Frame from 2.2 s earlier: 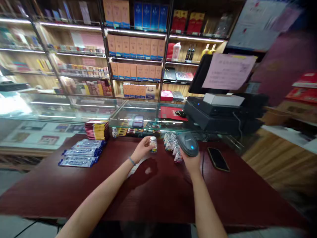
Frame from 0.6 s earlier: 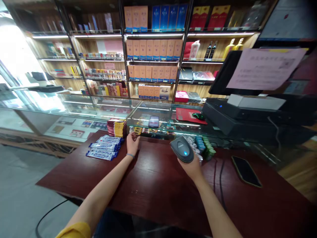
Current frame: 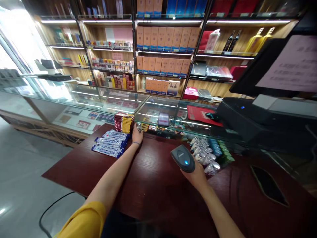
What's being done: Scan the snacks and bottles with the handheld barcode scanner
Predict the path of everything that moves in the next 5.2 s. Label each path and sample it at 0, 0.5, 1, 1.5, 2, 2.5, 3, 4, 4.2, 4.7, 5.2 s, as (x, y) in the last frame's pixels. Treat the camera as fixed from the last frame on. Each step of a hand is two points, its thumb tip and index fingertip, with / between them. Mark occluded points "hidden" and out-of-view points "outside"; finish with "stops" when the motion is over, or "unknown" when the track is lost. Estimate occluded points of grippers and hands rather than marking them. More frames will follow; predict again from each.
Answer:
dark gray handheld barcode scanner: (183, 159) (185, 158) (195, 156) (206, 153) (218, 150) (238, 153) (238, 150) (167, 144) (160, 148) (161, 147) (164, 147)
small white bottle with silver lid: (139, 127) (145, 130) (152, 144) (154, 144) (180, 151) (201, 163) (201, 165) (198, 168) stops
left hand: (143, 130)/(138, 122) (145, 131)/(142, 126) (151, 140)/(154, 140) (153, 141)/(155, 139) (181, 151)/(175, 143) (202, 169)/(200, 158) (204, 171)/(199, 158) (121, 139)/(120, 133) (114, 139)/(114, 134) (123, 126)/(127, 116) (127, 122)/(129, 120)

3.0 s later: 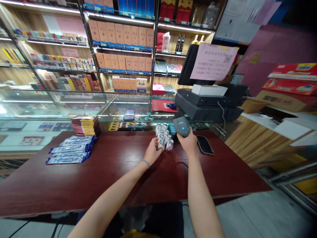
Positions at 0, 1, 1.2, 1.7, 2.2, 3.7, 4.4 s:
dark gray handheld barcode scanner: (181, 126) (128, 135) (122, 140) (124, 139) (127, 138) (125, 144) (157, 125)
red and yellow snack packet: (85, 118) (85, 118) (85, 118) (85, 118) (86, 120) (107, 133) (122, 131)
left hand: (163, 149)/(160, 140) (83, 142)/(81, 137) (74, 145)/(73, 140) (84, 129)/(86, 118) (87, 124)/(90, 121) (106, 136)/(103, 135) (121, 132)/(119, 130)
right hand: (178, 133)/(184, 128) (129, 140)/(129, 133) (125, 144)/(123, 137) (126, 145)/(124, 140) (127, 145)/(127, 140) (126, 151)/(128, 143) (153, 133)/(156, 124)

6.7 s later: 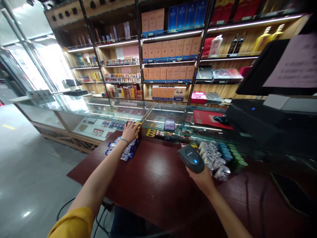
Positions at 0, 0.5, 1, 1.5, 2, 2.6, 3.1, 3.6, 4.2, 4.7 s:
dark gray handheld barcode scanner: (191, 158) (194, 158) (187, 159) (179, 164) (191, 158) (238, 153) (249, 154) (243, 154) (217, 156) (194, 157)
red and yellow snack packet: (135, 125) (141, 129) (158, 142) (159, 141) (159, 141) (181, 144) (191, 148) stops
left hand: (140, 130)/(141, 126) (141, 130)/(140, 127) (156, 144)/(153, 141) (156, 144)/(154, 140) (158, 144)/(156, 141) (182, 149)/(181, 145) (193, 154)/(195, 151) (196, 156)/(196, 149) (143, 129)/(144, 123) (138, 130)/(138, 126)
right hand: (185, 164)/(187, 159) (187, 164)/(190, 161) (184, 167)/(187, 159) (181, 174)/(182, 163) (188, 167)/(190, 158) (225, 156)/(225, 168) (234, 155)/(234, 167) (229, 155)/(228, 167) (204, 159)/(204, 169) (186, 162)/(190, 171)

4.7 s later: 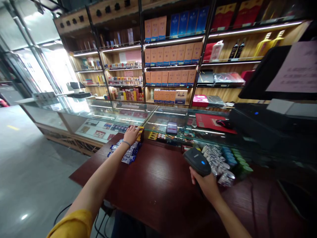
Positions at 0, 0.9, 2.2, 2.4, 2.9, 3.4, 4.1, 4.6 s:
dark gray handheld barcode scanner: (198, 161) (203, 161) (204, 159) (225, 157) (251, 159) (259, 161) (228, 159) (190, 160)
red and yellow snack packet: (137, 129) (165, 143) (168, 145) (172, 145) (198, 151) (197, 149) (193, 149) (193, 149)
left hand: (140, 133)/(141, 128) (164, 146)/(161, 144) (166, 147)/(164, 147) (170, 146)/(169, 144) (196, 156)/(197, 154) (196, 155)/(200, 154) (149, 135)/(151, 131) (137, 135)/(140, 129)
right hand: (189, 167)/(194, 176) (195, 166)/(198, 173) (198, 166)/(200, 163) (215, 161)/(217, 171) (236, 160)/(235, 173) (243, 161)/(243, 170) (213, 161)/(215, 173) (183, 166)/(187, 164)

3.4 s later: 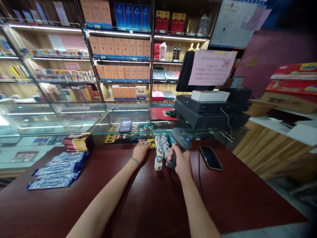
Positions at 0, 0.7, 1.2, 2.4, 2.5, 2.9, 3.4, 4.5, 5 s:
dark gray handheld barcode scanner: (181, 139) (161, 145) (136, 156) (137, 158) (137, 159) (133, 164) (138, 158) (179, 140) (177, 140)
red and yellow snack packet: (77, 136) (77, 136) (80, 137) (109, 145) (111, 146) (113, 146) (115, 147) (147, 142) (148, 141)
left hand: (149, 147)/(152, 145) (95, 141)/(97, 135) (81, 145)/(84, 135) (108, 149)/(106, 149) (110, 150)/(108, 151) (111, 151)/(109, 149) (111, 149)/(112, 150) (144, 150)/(150, 145) (147, 146)/(151, 143)
right hand: (172, 143)/(173, 151) (151, 151)/(154, 161) (129, 165)/(135, 160) unknown

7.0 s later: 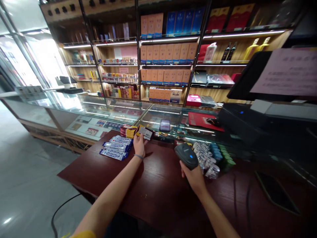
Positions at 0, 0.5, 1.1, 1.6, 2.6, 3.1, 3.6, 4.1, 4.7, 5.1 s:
dark gray handheld barcode scanner: (186, 155) (173, 160) (177, 158) (213, 152) (233, 153) (228, 153) (210, 153) (184, 158) (188, 157) (178, 160)
red and yellow snack packet: (145, 133) (155, 143) (155, 142) (165, 139) (185, 144) stops
red and yellow snack packet: (129, 128) (129, 128) (129, 128) (129, 128) (129, 128) (129, 128) (129, 128) (131, 129) (141, 131) (155, 141)
left hand: (142, 133)/(141, 132) (152, 144)/(151, 142) (155, 144)/(152, 142) (165, 139)/(162, 138) (186, 149)/(191, 147) (181, 148)/(187, 144) (138, 132)/(139, 127) (131, 135)/(133, 128) (139, 131)/(139, 129) (152, 142)/(152, 140)
right hand: (179, 160)/(184, 164) (173, 169)/(176, 158) (176, 168)/(179, 160) (205, 155)/(207, 165) (221, 154)/(220, 165) (217, 154)/(217, 166) (199, 156)/(201, 168) (176, 164)/(183, 170) (181, 162)/(185, 168) (178, 169)/(180, 160)

